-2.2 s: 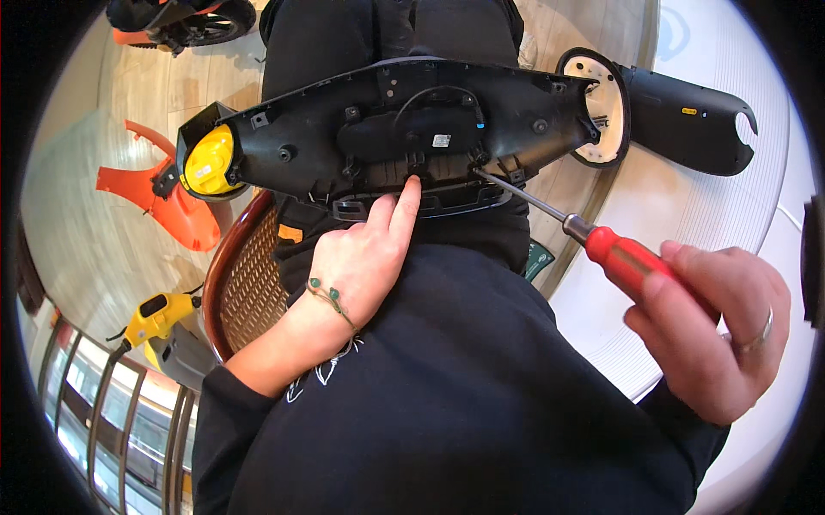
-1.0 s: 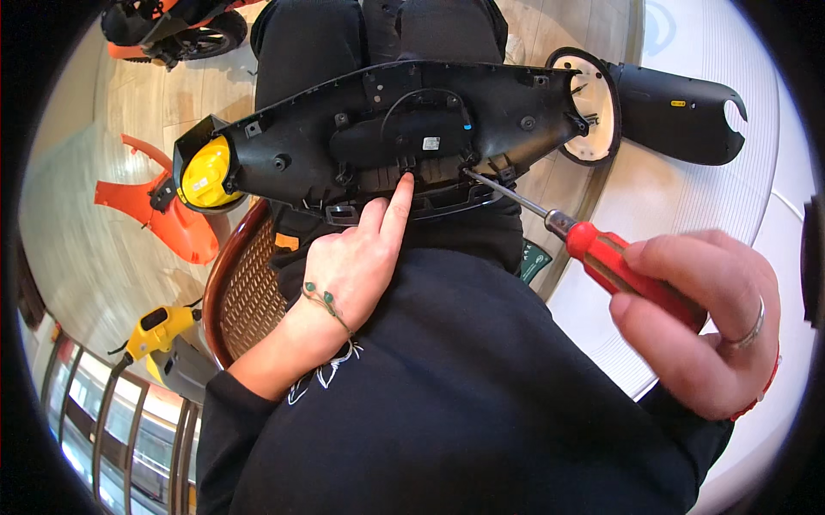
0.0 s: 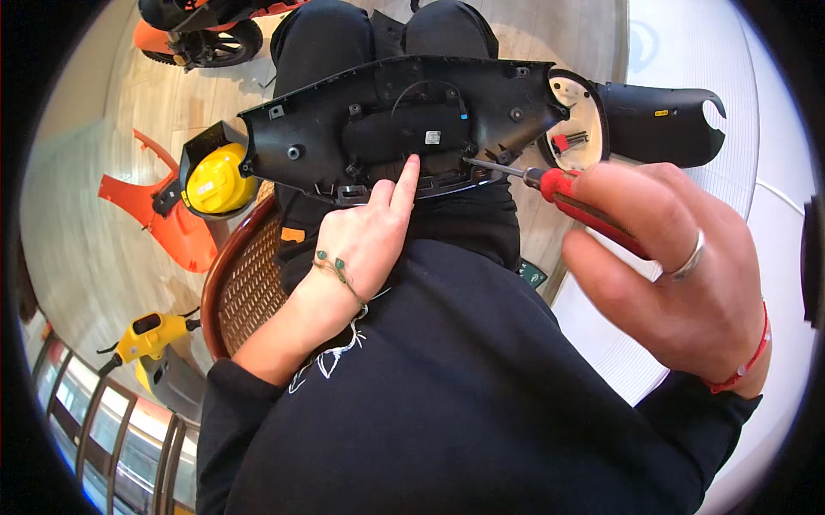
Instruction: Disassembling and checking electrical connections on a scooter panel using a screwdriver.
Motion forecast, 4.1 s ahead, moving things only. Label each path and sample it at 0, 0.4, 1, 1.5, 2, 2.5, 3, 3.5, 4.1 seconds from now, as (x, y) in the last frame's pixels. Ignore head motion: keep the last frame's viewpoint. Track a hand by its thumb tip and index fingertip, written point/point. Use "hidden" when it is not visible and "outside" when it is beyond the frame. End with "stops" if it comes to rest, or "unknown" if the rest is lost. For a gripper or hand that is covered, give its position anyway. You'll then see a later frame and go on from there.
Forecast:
red-handled screwdriver: (544, 180) (549, 185) (519, 207) (530, 227) (528, 220) (525, 220) (553, 235) (600, 206) (617, 191)
black plastic scooter handlebar panel: (404, 129) (404, 132) (387, 132) (378, 135) (381, 139) (377, 130) (376, 163) (374, 148) (370, 157)
left hand: (402, 211)/(412, 163) (405, 212)/(413, 166) (400, 214)/(419, 171) (404, 217)/(420, 177) (345, 210)/(350, 247) (347, 175)/(360, 192) (361, 221)/(372, 239) (344, 207)/(362, 235) (343, 219)/(346, 231)
right hand: (583, 252)/(608, 219) (609, 203)/(613, 191) (592, 251)/(583, 239) (590, 288)/(576, 276) (593, 277)/(581, 260) (587, 259)/(576, 239) (591, 287)/(603, 248) (653, 262)/(669, 224) (680, 238)/(682, 203)

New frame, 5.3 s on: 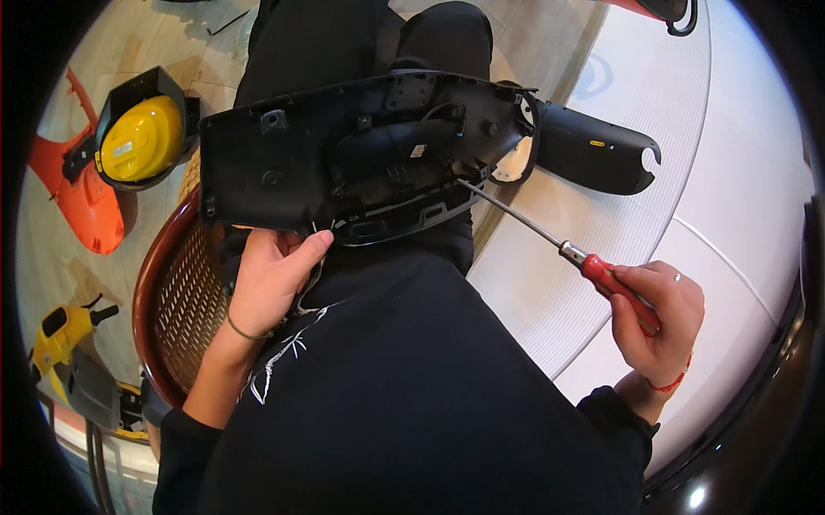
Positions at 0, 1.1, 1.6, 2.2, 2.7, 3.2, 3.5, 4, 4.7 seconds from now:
red-handled screwdriver: (577, 257) (557, 242) stops
right hand: (616, 292)/(624, 273) (597, 274)/(602, 260) stops

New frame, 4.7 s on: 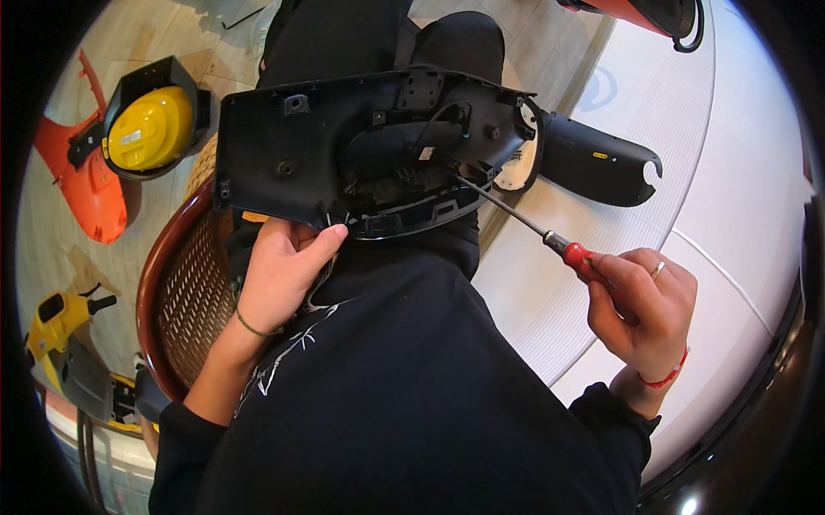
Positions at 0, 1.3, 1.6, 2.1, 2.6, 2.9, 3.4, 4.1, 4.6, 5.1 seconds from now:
red-handled screwdriver: (561, 245) (543, 253) (542, 256) (548, 257) (547, 257) (617, 253) (591, 189) (586, 206) (588, 211) (589, 205)
black plastic scooter handlebar panel: (378, 153) (376, 159) (376, 160) (376, 161) (373, 157) (369, 140) (376, 129) stops
left hand: (339, 233)/(327, 209) (325, 224)/(317, 205) (323, 228)/(317, 217) (326, 220)/(322, 216) (320, 218)/(314, 221) (329, 208)/(321, 204) (266, 252)/(269, 247) (319, 141)/(343, 123) (362, 131)/(357, 145) (372, 144)/(360, 158)
right hand: (597, 280)/(602, 263) (562, 293)/(586, 270) (563, 300)/(582, 284) (566, 299)/(588, 280) (579, 296)/(595, 281) (658, 295)/(663, 273) (649, 227)/(637, 199) (653, 241)/(635, 205) (655, 235)/(638, 208) (657, 226)/(639, 200)

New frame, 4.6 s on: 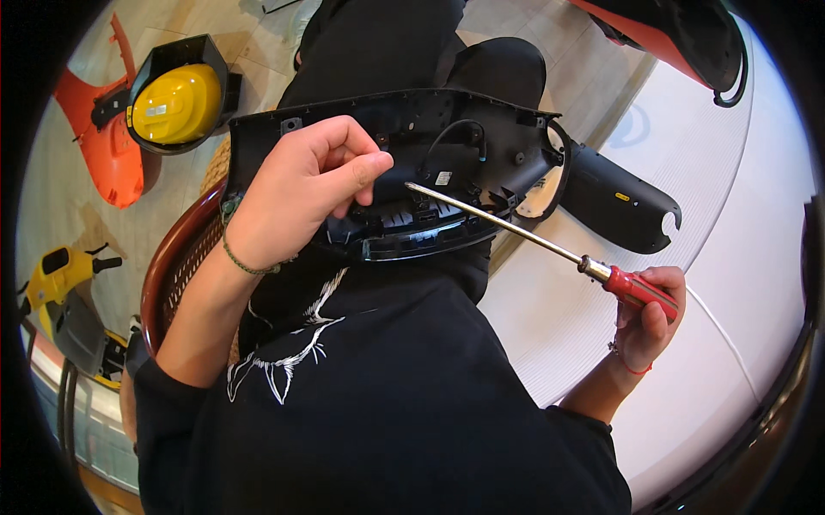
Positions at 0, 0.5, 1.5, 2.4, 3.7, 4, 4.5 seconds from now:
red-handled screwdriver: (596, 269) (598, 262) (611, 260) (602, 275) (560, 266) (538, 256) (504, 297)
small black screw: hidden (407, 180) (392, 167) (398, 187) hidden hidden hidden
left hand: (382, 160)/(376, 172) (391, 174)/(377, 186) (385, 173)/(394, 165) (392, 195)/(402, 183) (377, 214)/(397, 210) (379, 216)/(396, 212) (363, 184)/(377, 166)
right hand: (656, 306)/(646, 272) (659, 298)/(649, 265) (670, 306)/(660, 267) (664, 316)/(658, 276) (627, 315)/(654, 258) (604, 313)/(635, 246) (570, 372)/(600, 311)

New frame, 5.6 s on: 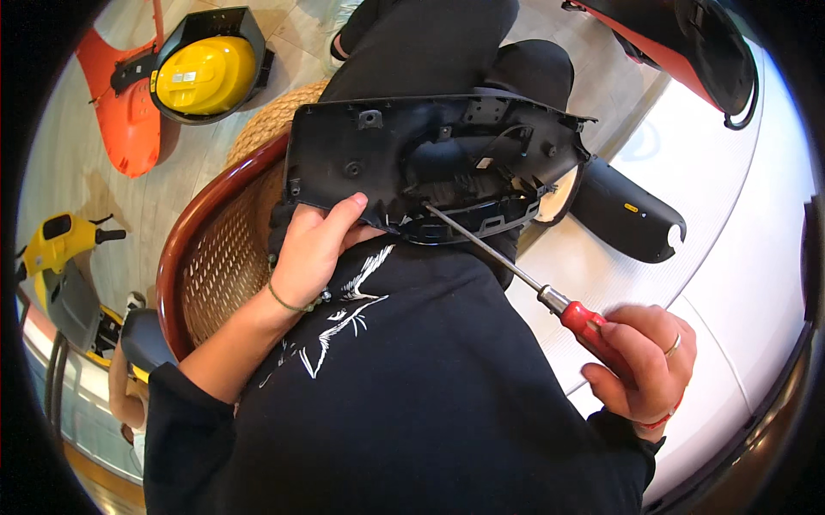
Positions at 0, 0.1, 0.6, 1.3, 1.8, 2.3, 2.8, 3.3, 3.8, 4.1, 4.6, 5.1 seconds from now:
red-handled screwdriver: (556, 303) (552, 303) (563, 317) (557, 322) (551, 334) (546, 327) (544, 321) (527, 326) (511, 318) (517, 315) (522, 311) (515, 315)
black plastic scooter handlebar panel: (433, 165) (429, 165) (429, 179) (432, 184) (441, 196) (438, 192) (437, 189) (437, 187) (436, 179) (430, 174) (427, 171) (424, 168)
left hand: (358, 195)/(366, 172) (359, 198)/(368, 179) (374, 228)/(381, 214) (375, 237)/(378, 225) (386, 255)/(381, 252) (381, 248)/(378, 244) (380, 248)/(379, 235) (369, 245)/(371, 228) (355, 229)/(358, 213) (355, 231)/(359, 213) (349, 224)/(358, 217) (342, 216)/(355, 217)
right hand: (583, 355)/(605, 328) (588, 356)/(606, 334) (584, 356)/(604, 339) (567, 359)/(593, 338) (558, 364)/(587, 346) (557, 354)/(581, 340) (552, 362)/(581, 347) (543, 363)/(564, 350) (527, 358)/(545, 342) (530, 356)/(556, 337) (539, 347)/(560, 339) (527, 350)/(551, 341)

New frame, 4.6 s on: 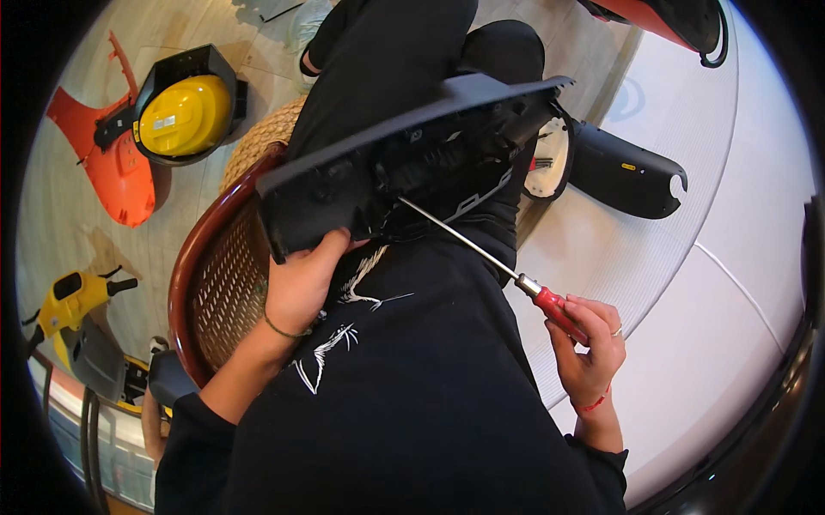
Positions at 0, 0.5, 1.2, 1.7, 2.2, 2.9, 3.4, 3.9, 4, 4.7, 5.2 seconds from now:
red-handled screwdriver: (530, 287) (523, 292) (532, 284) (533, 279) (655, 282) (647, 291) (540, 272) (545, 272) (541, 272) (533, 280) (519, 291)
left hand: (341, 230)/(350, 222) (333, 224)/(347, 222) (332, 217)/(340, 225) (331, 217)/(342, 223) (331, 216)/(342, 214) (316, 214)/(328, 215) (320, 216)/(325, 217) (316, 215)/(325, 216) (317, 214)/(326, 214) (317, 214)/(325, 213) (324, 217)/(331, 203)
right hand: (555, 321)/(572, 309) (542, 326)/(563, 312) (564, 322)/(586, 309) (559, 326)/(583, 292) (701, 328)/(692, 288) (705, 368)/(701, 305) (592, 345)/(604, 290) (606, 339)/(610, 290) (599, 340)/(605, 290) (560, 344)/(592, 333) (540, 334)/(577, 315)

